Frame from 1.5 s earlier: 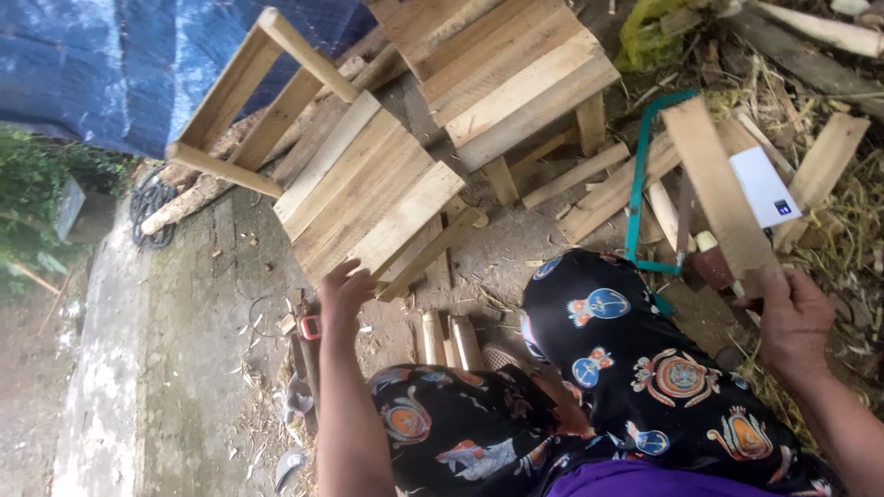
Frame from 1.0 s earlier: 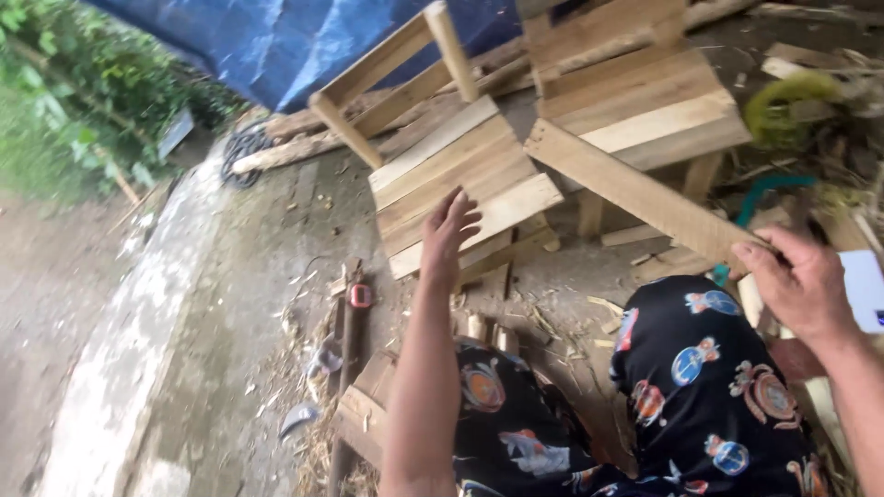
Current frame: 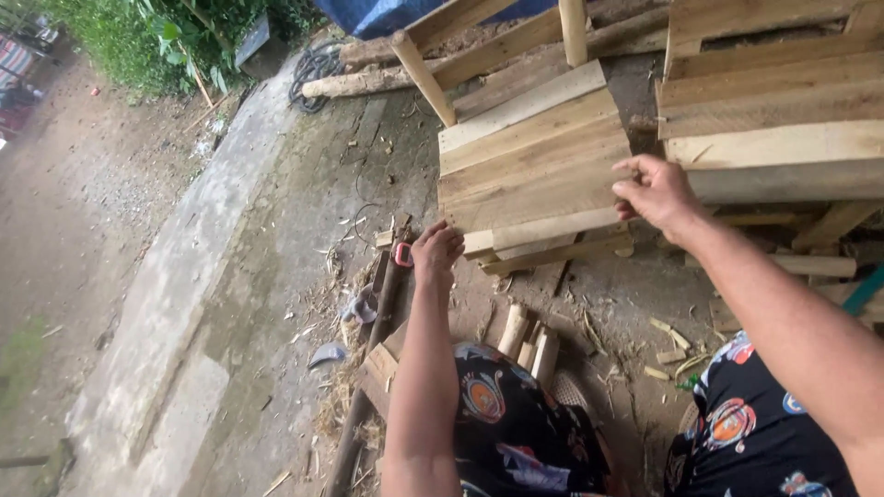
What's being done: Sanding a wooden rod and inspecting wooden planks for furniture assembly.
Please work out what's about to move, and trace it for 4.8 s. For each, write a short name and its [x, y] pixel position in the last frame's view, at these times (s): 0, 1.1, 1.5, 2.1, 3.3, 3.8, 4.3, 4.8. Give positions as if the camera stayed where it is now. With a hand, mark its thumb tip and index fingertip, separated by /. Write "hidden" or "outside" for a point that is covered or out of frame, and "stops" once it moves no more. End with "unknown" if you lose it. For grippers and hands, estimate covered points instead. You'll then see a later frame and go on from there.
long brown wooden plank: [539, 202] [564, 209] [564, 210] [565, 211] [565, 212] [560, 211] [565, 197] [569, 204]
left hand: [451, 226]/[447, 220] [478, 229]/[476, 226] [466, 246]/[480, 228] [475, 238]/[481, 230] [476, 244]/[485, 232] [477, 239]/[484, 228] [481, 203]/[481, 212] [478, 201]/[477, 212]
right hand: [619, 184]/[619, 164] [655, 190]/[645, 182] [661, 192]/[652, 182] [663, 190]/[650, 181] [653, 189]/[650, 183] [650, 189]/[653, 183] [647, 176]/[647, 162] [641, 192]/[642, 185]

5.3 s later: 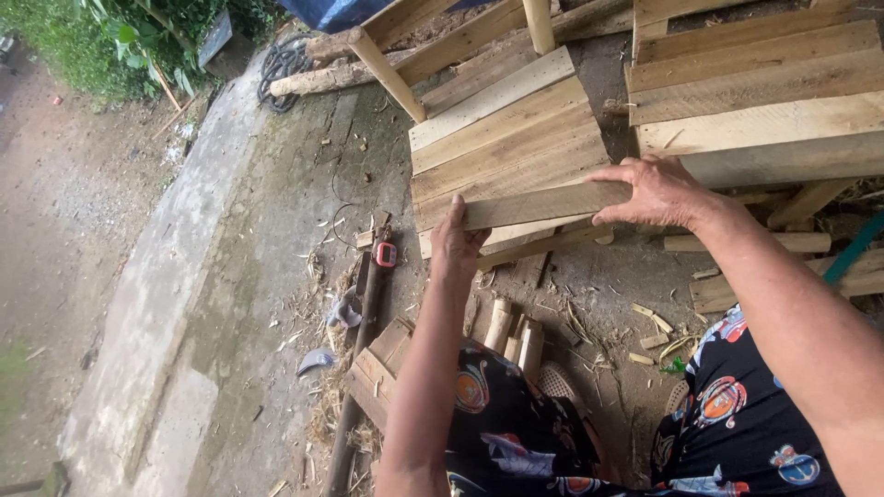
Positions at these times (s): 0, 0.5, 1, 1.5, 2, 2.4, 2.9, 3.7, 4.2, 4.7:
long brown wooden plank: [546, 206] [551, 162] [553, 165] [551, 168] [549, 181] [546, 177] [545, 197] [545, 204] [535, 206] [537, 210]
short pale wooden plank: [536, 229] [536, 229] [547, 215] [561, 210] [546, 212] [537, 210] [554, 224] [543, 235] [531, 242] [531, 245]
left hand: [455, 195]/[462, 207] [531, 237]/[529, 251] [519, 229]/[524, 237] [526, 215]/[525, 211] [528, 208]/[522, 201] [524, 203]/[516, 193] [514, 205]/[514, 210] [505, 202]/[500, 211] [516, 206]/[508, 210] [504, 205]/[501, 212]
right hand: [593, 220]/[592, 178] [594, 174]/[607, 181] [603, 178]/[613, 185] [594, 185]/[598, 160] [590, 204]/[595, 171] [588, 215]/[592, 171] [608, 177]/[599, 168] [599, 212]/[596, 194] [592, 252]/[577, 204] [581, 254]/[579, 205]

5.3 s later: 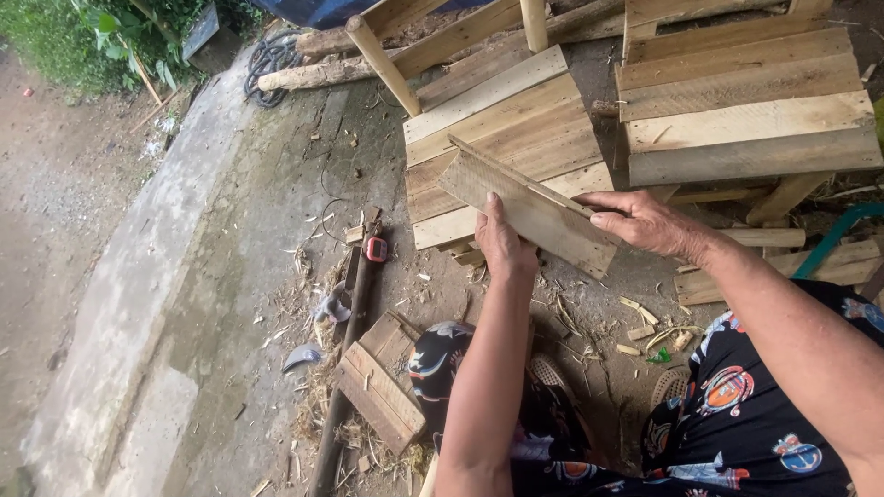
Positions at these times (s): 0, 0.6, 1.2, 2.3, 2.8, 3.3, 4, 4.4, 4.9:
long brown wooden plank: [532, 185] [562, 166] [578, 153] [536, 183] [537, 184] [516, 197] [537, 196] [542, 200] [554, 218]
short pale wooden plank: [528, 215] [524, 220] [514, 199] [516, 207] stops
left hand: [490, 196]/[495, 199] [482, 203]/[483, 213] [478, 198]/[478, 199] [462, 176]/[452, 158] [461, 165]/[462, 175] [446, 165]/[457, 177] [447, 160]/[475, 154] [459, 164]/[487, 157] [509, 168]/[506, 171]
right hand: [592, 214]/[574, 196] [609, 183]/[588, 182] [630, 179]/[611, 171] [619, 212]/[601, 194] [611, 212]/[599, 203] [575, 247]/[568, 217] [596, 263]/[596, 211] [619, 257]/[594, 227] [652, 254]/[659, 194]

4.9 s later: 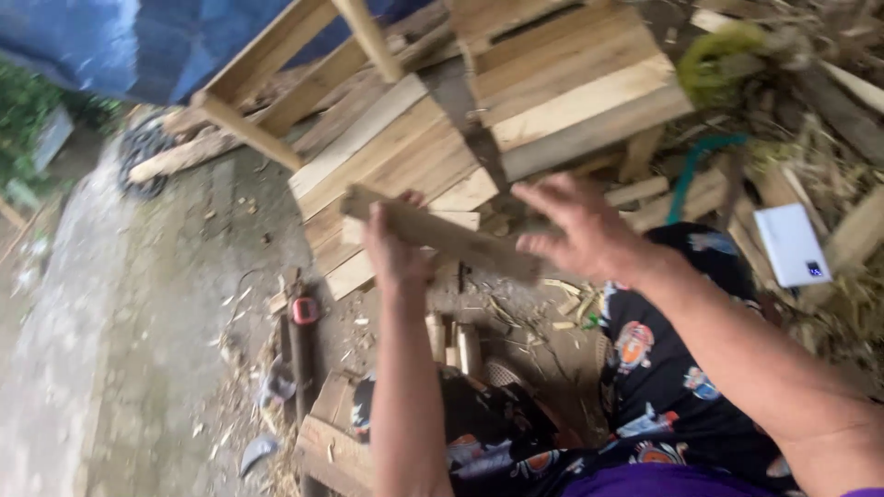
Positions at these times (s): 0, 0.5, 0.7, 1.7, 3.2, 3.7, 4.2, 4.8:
long brown wooden plank: [442, 235] [439, 264] [456, 279] [541, 366] [529, 358] stops
light tan wooden plank: [854, 242] [854, 242] [854, 242] [854, 242] [854, 242] [854, 242] [856, 253] [882, 243]
left hand: [383, 202]/[383, 205] [452, 218]/[425, 204] [466, 235]/[439, 221] [553, 307]/[533, 304] [536, 297]/[503, 296] [535, 298]/[521, 297] [527, 298]/[504, 297] [526, 295]/[497, 295]
right hand: [528, 244]/[516, 189] [818, 250]/[813, 256] [768, 295]/[769, 297] [813, 337]/[809, 330] [775, 275]/[820, 259] [779, 272]/[818, 260] [848, 278]/[849, 270] [875, 256]/outside

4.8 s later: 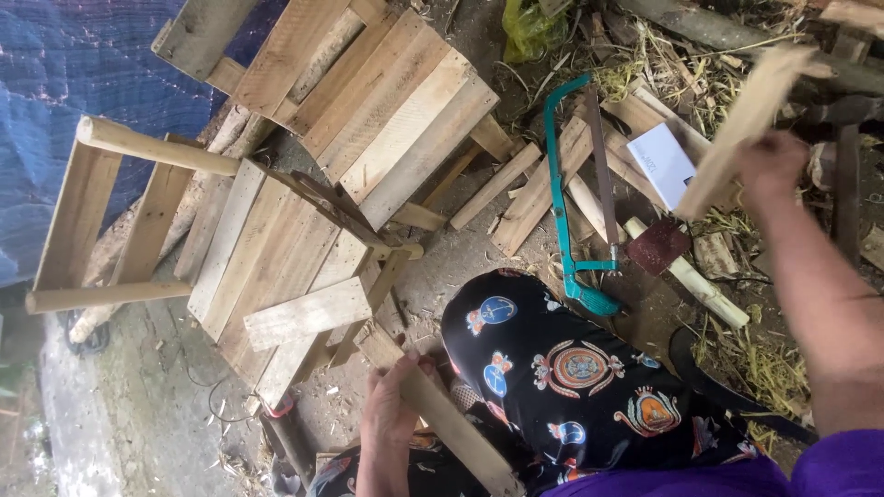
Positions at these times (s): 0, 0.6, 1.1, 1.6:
light tan wooden plank: [742, 133] [696, 178] stops
left hand: [414, 354]/[396, 356] [416, 359]/[424, 353] [411, 359]/[420, 354] [405, 361]/[392, 358]
right hand: [739, 150]/[752, 137] [703, 206]/[706, 190] [563, 220]/[573, 215] [563, 230]/[575, 233]

